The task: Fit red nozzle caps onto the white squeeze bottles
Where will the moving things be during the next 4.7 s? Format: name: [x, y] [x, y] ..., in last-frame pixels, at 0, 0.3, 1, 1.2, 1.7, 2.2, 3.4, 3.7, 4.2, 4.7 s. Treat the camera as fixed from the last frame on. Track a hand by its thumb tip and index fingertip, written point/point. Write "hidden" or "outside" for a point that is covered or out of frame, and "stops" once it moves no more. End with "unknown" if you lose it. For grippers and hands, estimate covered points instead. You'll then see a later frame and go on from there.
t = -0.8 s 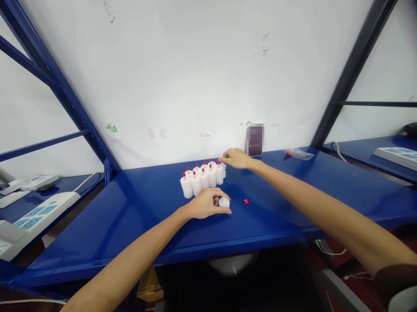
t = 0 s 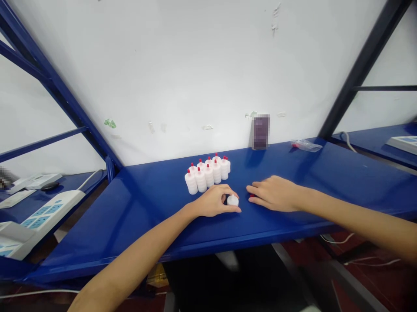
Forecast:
white nozzle lid: [234, 200] [237, 198] [237, 198] [235, 199] [235, 200] [238, 161] hidden hidden hidden hidden
white nozzle lid: [230, 200] [232, 198] [232, 199] [233, 199] [235, 200] [237, 201] [236, 201] [235, 202] [234, 200] [236, 153]
right hand: [250, 198]/[253, 196] [252, 197]/[254, 197] [236, 190]/[239, 194] [234, 193]/[239, 196] [234, 196]/[240, 197] [241, 156]/[243, 163] [237, 185]/[238, 192] [235, 195]/[238, 199] [235, 199]/[238, 200] [239, 145]/[240, 152]

